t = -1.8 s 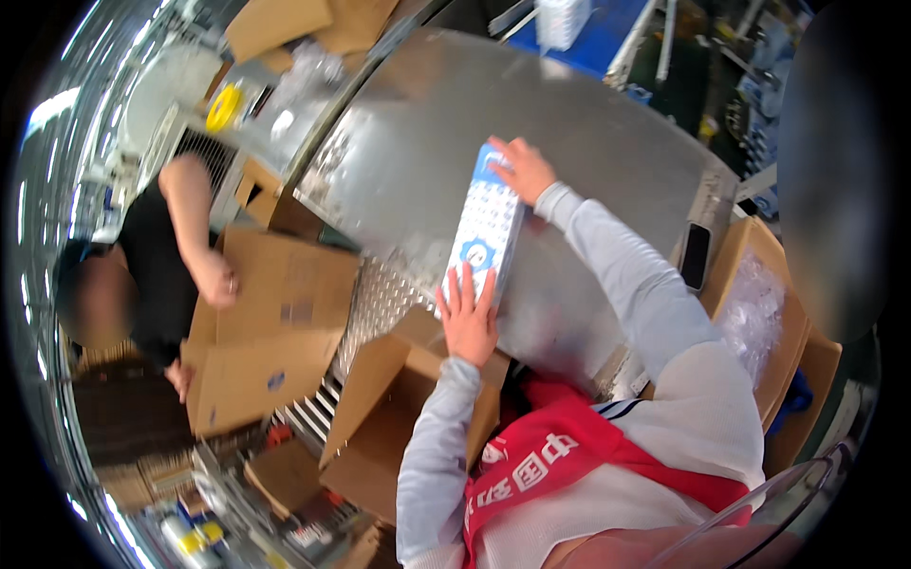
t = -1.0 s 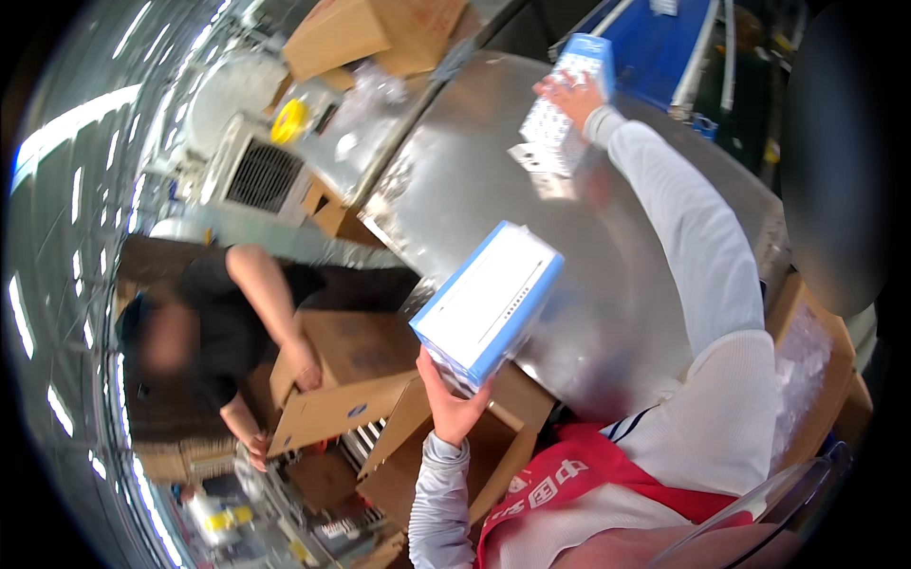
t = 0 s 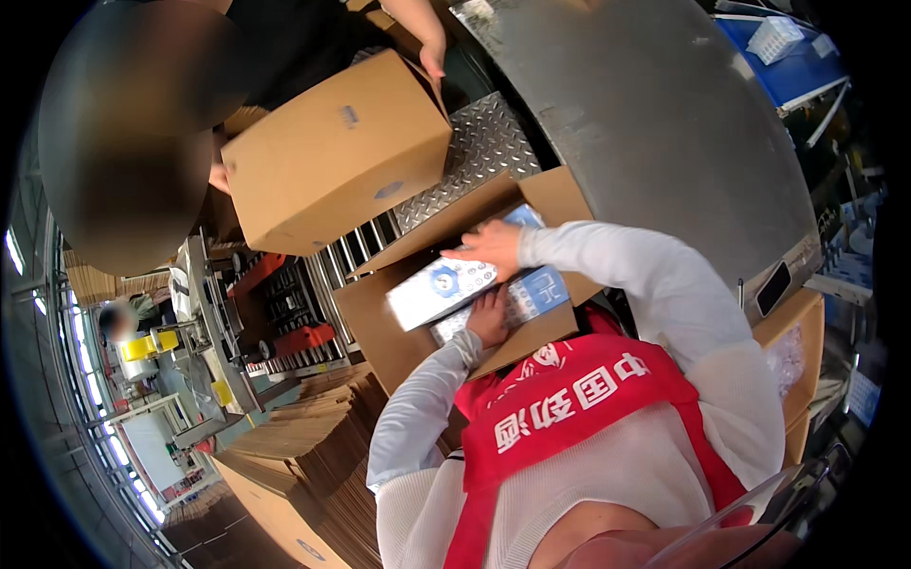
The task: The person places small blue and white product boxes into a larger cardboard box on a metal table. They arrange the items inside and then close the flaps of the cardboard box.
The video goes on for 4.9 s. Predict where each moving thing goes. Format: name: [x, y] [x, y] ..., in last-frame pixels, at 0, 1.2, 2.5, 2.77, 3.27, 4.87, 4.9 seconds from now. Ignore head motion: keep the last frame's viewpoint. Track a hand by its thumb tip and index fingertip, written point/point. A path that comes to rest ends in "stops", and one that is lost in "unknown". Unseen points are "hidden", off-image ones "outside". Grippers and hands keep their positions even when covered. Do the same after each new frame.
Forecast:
blue and white product box: [458, 273] hidden [485, 268] [485, 268] [485, 268] hidden hidden
blue and white product box: [773, 38] [680, 128] [481, 239] [462, 243] stops
small clear plastic packet: hidden hidden hidden [772, 385] [528, 279] hidden hidden
left hand: [506, 327]/[502, 285] [659, 156]/[646, 90] [470, 299]/[462, 248] [469, 307]/[465, 254] [469, 310]/[458, 265] [663, 175]/[672, 124] [663, 172]/[674, 123]
right hand: [501, 278]/[452, 254] [713, 187]/[718, 166] [756, 374]/[764, 364] [769, 395]/[776, 378] [512, 263]/[512, 252] [685, 72]/[678, 48] [695, 59]/[687, 36]

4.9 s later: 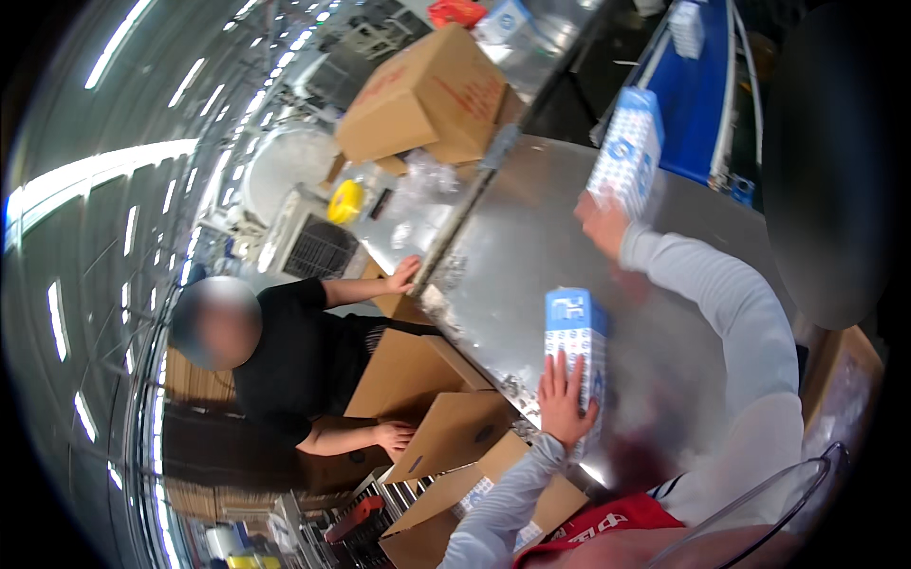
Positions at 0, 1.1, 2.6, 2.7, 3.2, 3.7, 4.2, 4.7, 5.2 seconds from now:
blue and white product box: [575, 363] [537, 384] [596, 426] [597, 431] [535, 430] [415, 547] [452, 518] stops
blue and white product box: [625, 154] [586, 368] [647, 424] [648, 427] [609, 410] outside [473, 541] stops
blue and white product box: [686, 28] [686, 28] [695, 410] [696, 414] [682, 401] outside outside outside [486, 567]
brown cardboard box: [481, 512] [481, 512] [481, 512] [481, 512] [481, 512] [481, 512] [481, 512] [481, 512] [460, 550]
left hand: [593, 401]/[578, 359] [582, 394]/[552, 371] [613, 441]/[578, 415] [608, 439]/[599, 424] [551, 479]/[555, 454] [402, 549]/[391, 537] [466, 544]/[455, 524] [485, 567]/[449, 535] outside/[398, 560]
right hand: [591, 246]/[573, 229] [598, 408]/[590, 374] [703, 420]/[704, 403] [700, 420]/[700, 406] [675, 460]/[674, 419] [555, 510]/[566, 486] [498, 544]/[515, 536] [500, 562]/[497, 528] [541, 493]/[550, 481]

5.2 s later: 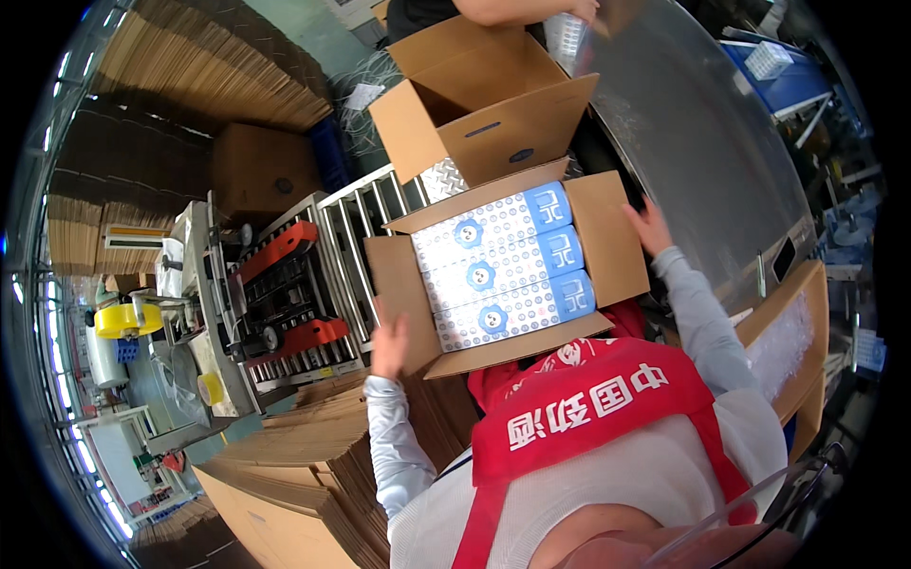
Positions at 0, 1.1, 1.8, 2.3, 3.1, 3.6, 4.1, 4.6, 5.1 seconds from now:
brown cardboard box: [501, 270] [507, 250] [264, 277] [255, 309] [255, 309] hidden hidden hidden hidden
brown cardboard box: [270, 523] [270, 523] [270, 523] [270, 523] outside [306, 522] [506, 263] [563, 220] [527, 265]
left hand: [413, 311]/[373, 289] [459, 246]/[416, 247] [301, 265]/[281, 258] [387, 253]/[362, 244] [337, 533]/[306, 527] [688, 446]/[522, 530] [362, 262]/[307, 272] [469, 267]/[401, 211] [508, 309]/[491, 279]
right hand: [620, 217]/[621, 212] [592, 216]/[586, 205] [338, 226]/[347, 210] [504, 302]/[504, 298] [607, 234]/[606, 233] [536, 300]/[522, 228] [628, 254]/[643, 227] [577, 174]/[585, 143] [526, 202]/[519, 174]

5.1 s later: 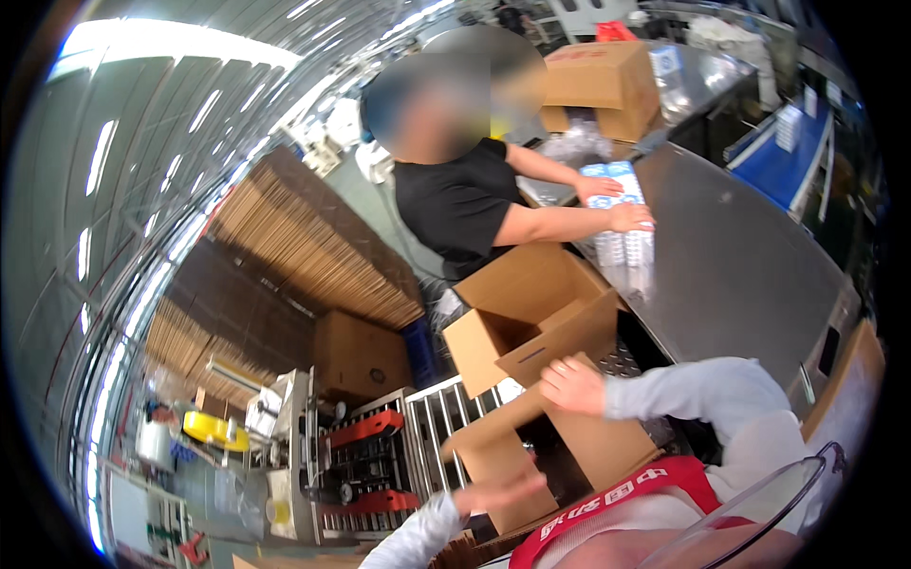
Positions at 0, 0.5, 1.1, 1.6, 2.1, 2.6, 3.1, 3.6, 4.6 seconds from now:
brown cardboard box: [548, 448] [501, 445] [510, 427] [563, 413] [566, 433] [594, 410] [605, 420] [595, 417] [590, 411]
left hand: [542, 481]/[538, 460] [437, 450]/[419, 431] [420, 449]/[442, 447] [517, 432]/[503, 414] [489, 453]/[494, 446] [522, 446]/[519, 442] [653, 411]/[637, 384] [673, 423]/[654, 408] [670, 418]/[655, 399]
right hand: [566, 399]/[558, 378] [596, 390]/[603, 387] [521, 432]/[514, 427] [508, 491]/[525, 473] [649, 416]/[657, 407] [673, 383]/[683, 377] [665, 387]/[671, 385] [685, 374]/[688, 353] [688, 383]/[692, 354]

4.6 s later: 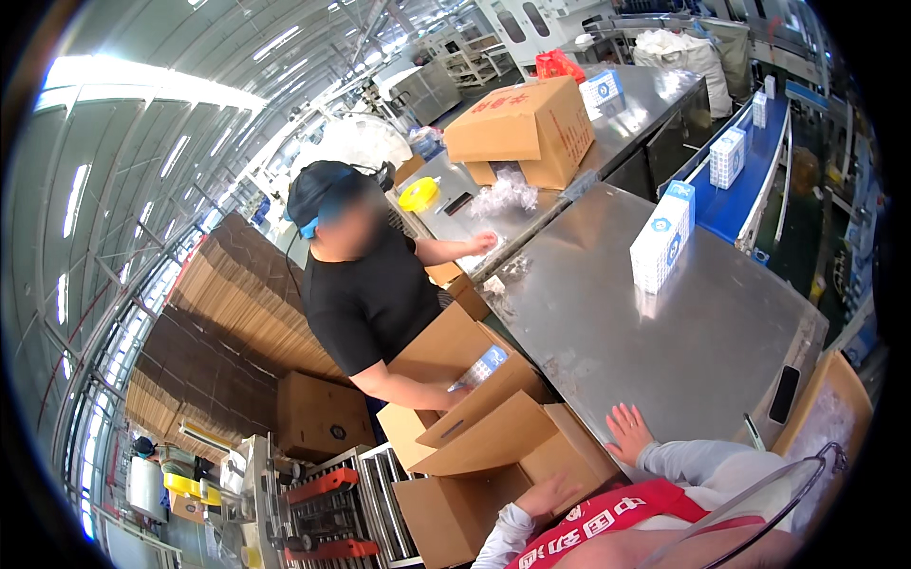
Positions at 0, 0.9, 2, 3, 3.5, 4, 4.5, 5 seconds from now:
left hand: [578, 488]/[568, 467] [588, 473]/[581, 456] [593, 476]/[582, 452] [594, 488]/[577, 456] [589, 488]/[572, 458] [579, 489]/[563, 460] [573, 488]/[556, 469] [583, 492]/[567, 461]

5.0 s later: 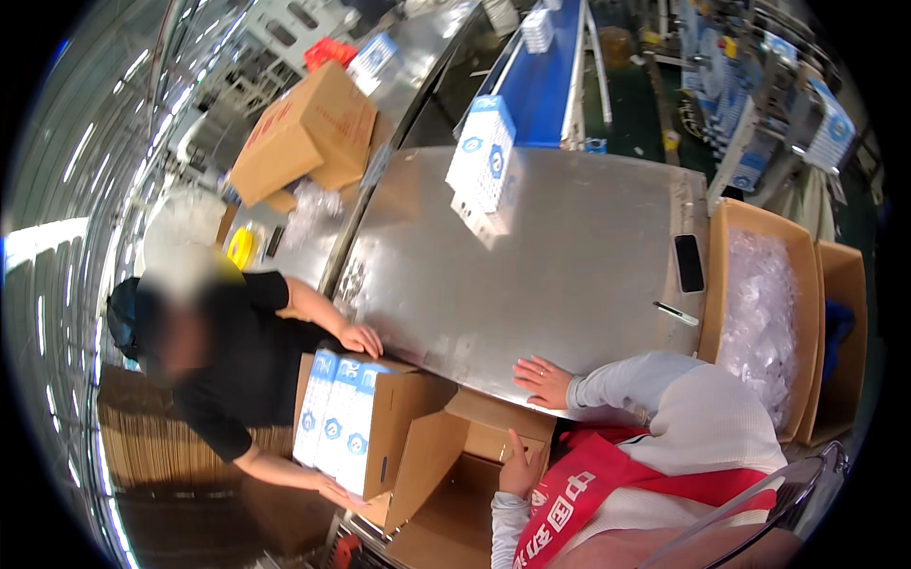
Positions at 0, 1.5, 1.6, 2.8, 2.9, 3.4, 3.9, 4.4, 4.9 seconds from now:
blue and white product box: [481, 154] [482, 316] [482, 320] [448, 493] [466, 510] [518, 494] [515, 500] [505, 504] [505, 504]
blue and white product box: [537, 30] [537, 30] [537, 30] [433, 313] [387, 377] [493, 482] [498, 488] stops
blue and white product box: [518, 86] [518, 86] [518, 86] [518, 86] [518, 86] [518, 86] [518, 86] [454, 298] [486, 330]
left hand: [539, 452]/[505, 434] [511, 367]/[471, 342] [509, 360]/[466, 336] [481, 530]/[431, 518] [492, 526]/[457, 505] [530, 498]/[504, 482] [511, 494]/[483, 487] [456, 364]/[419, 353] [504, 366]/[465, 322]
right hand: [530, 401]/[516, 379] [460, 251]/[471, 256] [465, 250]/[475, 259] [434, 297]/[442, 299] [415, 354]/[406, 339] [500, 473]/[480, 471] [458, 269]/[427, 255] [520, 341]/[512, 325] [724, 324]/[736, 309]

